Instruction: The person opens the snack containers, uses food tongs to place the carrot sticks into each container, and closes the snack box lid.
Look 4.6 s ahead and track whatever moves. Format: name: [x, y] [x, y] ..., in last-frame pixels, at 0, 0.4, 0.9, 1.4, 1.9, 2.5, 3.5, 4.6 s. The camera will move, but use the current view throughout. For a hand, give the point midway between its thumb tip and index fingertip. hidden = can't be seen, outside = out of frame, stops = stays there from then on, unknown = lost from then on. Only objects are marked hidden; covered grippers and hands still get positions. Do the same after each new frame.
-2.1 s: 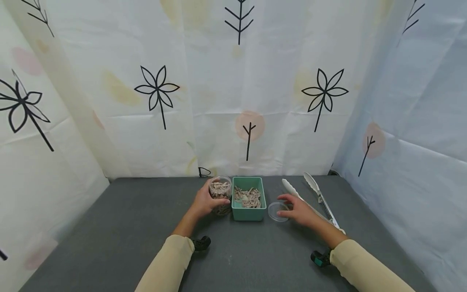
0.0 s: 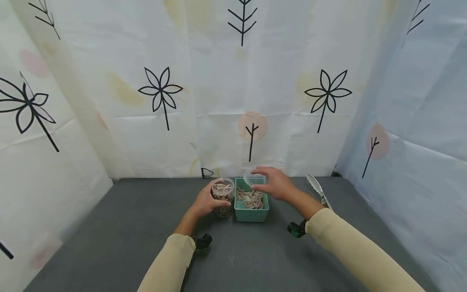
clear round plastic lid: [254, 178] [240, 183] [226, 185] [222, 188] stops
right hand: [250, 181] [236, 186] [224, 190] [220, 192] stops

